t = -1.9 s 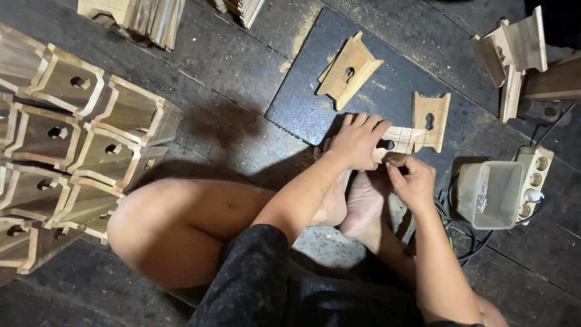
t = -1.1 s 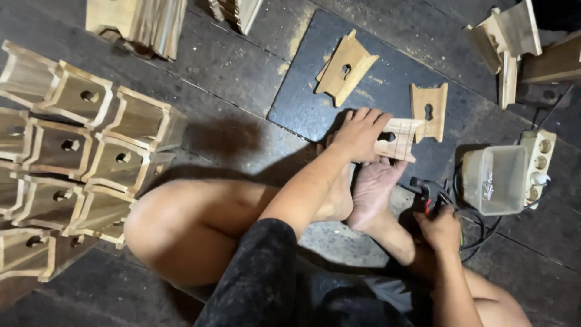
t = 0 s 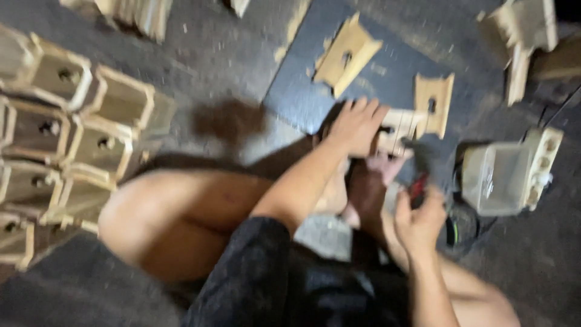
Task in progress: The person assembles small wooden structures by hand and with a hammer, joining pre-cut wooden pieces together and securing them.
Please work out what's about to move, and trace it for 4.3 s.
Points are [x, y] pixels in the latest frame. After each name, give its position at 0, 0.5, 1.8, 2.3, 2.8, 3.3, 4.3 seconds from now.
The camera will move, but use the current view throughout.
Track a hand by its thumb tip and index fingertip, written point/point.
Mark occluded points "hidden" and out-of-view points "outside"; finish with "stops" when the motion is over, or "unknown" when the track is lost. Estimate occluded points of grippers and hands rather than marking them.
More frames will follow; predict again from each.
claw hammer with red and black handle: [418, 182] [405, 174] [411, 176] [445, 206] stops
partly assembled wooden box: [394, 132] [394, 128] [395, 125] [385, 114] [380, 113] [385, 119] [382, 115]
left hand: [371, 145]/[384, 114] [380, 141]/[385, 112] [377, 149]/[389, 97] [393, 112]/[379, 68] [385, 102]/[363, 83] [383, 113]/[371, 91] [348, 89]/[336, 49]
right hand: [403, 191]/[419, 189] [390, 186]/[405, 170] [398, 191]/[416, 167] [489, 188]/[490, 175] [474, 179]/[470, 175] [492, 173]/[503, 166] [367, 147]/[399, 100]

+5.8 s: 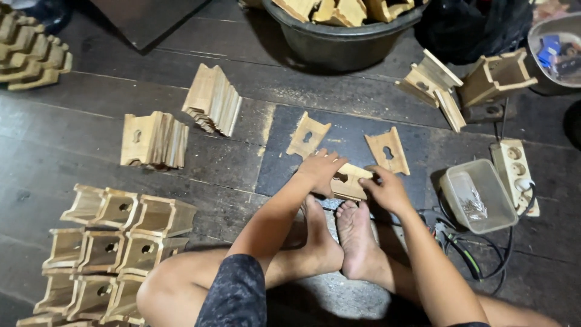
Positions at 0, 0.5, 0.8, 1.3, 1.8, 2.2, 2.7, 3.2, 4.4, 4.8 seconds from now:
partly assembled wooden box: [346, 186] [344, 189] [351, 188] [353, 189] stops
wooden panel with keyhole cutout: [345, 178] [343, 181] [351, 182] [354, 183] [356, 182] stops
left hand: [331, 197]/[347, 160] [334, 206]/[341, 164] [358, 205]/[353, 164] [357, 204]/[358, 166] stops
right hand: [361, 180]/[365, 167] [475, 187]/[472, 181] [464, 199]/[462, 201] [467, 185]/[479, 190] [475, 194]/[486, 186] [413, 193]/[425, 189] [383, 194]/[394, 189] [381, 194]/[394, 192] [367, 194]/[376, 202] [385, 204]/[397, 202]

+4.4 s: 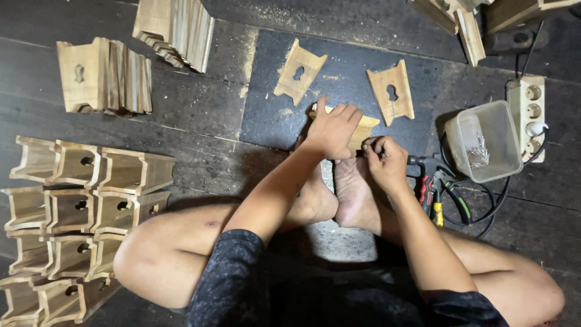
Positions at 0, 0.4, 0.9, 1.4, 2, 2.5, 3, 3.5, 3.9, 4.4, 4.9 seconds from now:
claw hammer with red and black handle: [427, 182] [427, 182] [431, 179] [428, 176] [424, 172] [404, 169] [392, 165] [399, 168] [386, 166] [403, 168] [406, 174]
right hand: [366, 145]/[377, 153] [385, 155]/[399, 153] [418, 197]/[428, 186] [414, 191]/[423, 185] [409, 187]/[426, 181] [391, 184]/[403, 160] [386, 184]/[392, 163] [388, 186]/[405, 164] [382, 185]/[385, 165] [390, 186]/[412, 165] [390, 190]/[411, 169]

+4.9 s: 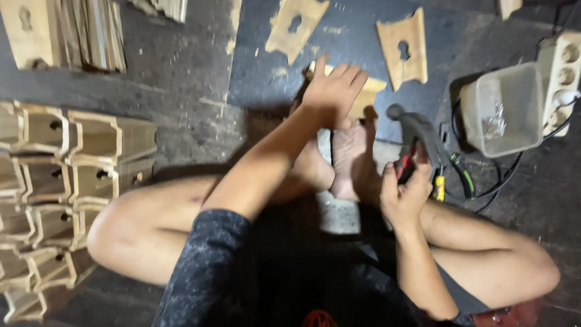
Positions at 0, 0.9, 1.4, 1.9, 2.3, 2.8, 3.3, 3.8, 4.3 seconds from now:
claw hammer with red and black handle: [410, 152] [391, 141] [400, 150] [397, 145] [403, 147] [391, 144] [428, 152] [411, 170] [411, 170]
partly assembled wooden box: [362, 100] [360, 100] [359, 99] [360, 95] [359, 93] [356, 94] [347, 97] [341, 75] [348, 94]
wooden panel with keyhole cutout: [366, 94] [364, 94] [364, 93] [364, 89] [366, 86] [363, 88] [352, 96] [342, 68] [349, 88]
left hand: [351, 123]/[365, 75] [357, 122]/[364, 74] [352, 118]/[363, 74] [361, 92]/[367, 71] [360, 88]/[368, 68] [351, 119]/[362, 73] [336, 118]/[369, 81] [357, 115]/[343, 68] [313, 118]/[330, 81]
right hand: [389, 166]/[416, 144] [377, 157]/[388, 140] [383, 162]/[399, 151] [379, 157]/[388, 151] [384, 158]/[390, 160] [378, 147]/[383, 114] [410, 164]/[434, 140] [494, 113]/[503, 97] [476, 114]/[473, 114]

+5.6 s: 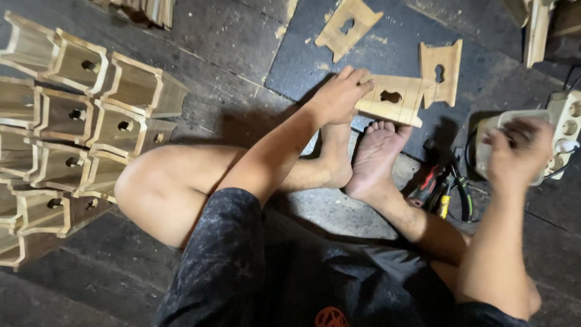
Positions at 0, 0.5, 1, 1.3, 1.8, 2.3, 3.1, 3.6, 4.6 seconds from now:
claw hammer with red and black handle: [428, 182] [428, 182] [428, 182] [428, 182] [428, 182] [428, 182] [428, 182] [428, 182] [441, 169]
left hand: [349, 108]/[374, 82] [357, 112]/[376, 82] [353, 110]/[377, 81] [354, 112]/[379, 83] [355, 111]/[378, 83] [354, 107]/[362, 101] [355, 106]/[365, 100] [359, 115]/[378, 86] [352, 112]/[377, 86]
right hand: [489, 129]/[517, 121] [391, 103]/[393, 94] [377, 103]/[383, 99] [382, 103]/[386, 97] [389, 108]/[378, 91] [386, 106]/[382, 91] [379, 106]/[385, 92] [381, 102]/[390, 99] [433, 183]/[436, 183]

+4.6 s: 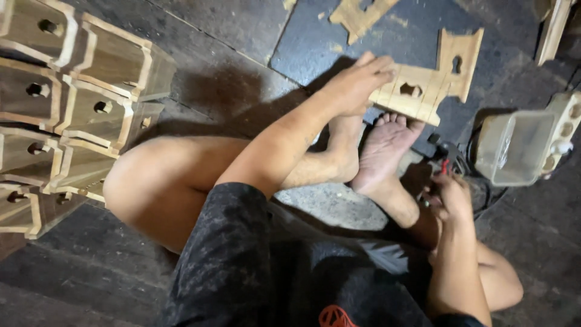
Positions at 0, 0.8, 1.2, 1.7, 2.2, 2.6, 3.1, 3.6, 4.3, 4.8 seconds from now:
claw hammer with red and black handle: [445, 165] [418, 127] [422, 126] [415, 126] [411, 128] [412, 135] [412, 128] [420, 136] [412, 139] [453, 182]
partly assembled wooden box: [409, 93] [410, 92] [412, 91] [410, 92] [412, 90] [411, 102] [407, 93] [412, 101] [400, 109] [417, 96]
wooden panel with keyhole cutout: [409, 89] [410, 88] [411, 86] [410, 87] [412, 84] [411, 98] [407, 87] [412, 96] [400, 103] [418, 91]
left hand: [363, 103]/[393, 76] [361, 95]/[393, 76] [369, 101]/[393, 80] [373, 98]/[393, 81] [378, 74]/[403, 50] [375, 96]/[392, 74] [386, 78]/[395, 67] [378, 79]/[385, 65] [279, 201]/[295, 184] [389, 117]/[434, 64]
right hand: [434, 178]/[437, 178] [407, 149]/[418, 117] [407, 146]/[418, 115] [403, 145]/[411, 117] [403, 146]/[407, 129] [405, 147]/[413, 124] [405, 143]/[411, 119] [406, 144]/[413, 127] [398, 141]/[402, 126] [433, 191]/[456, 169]

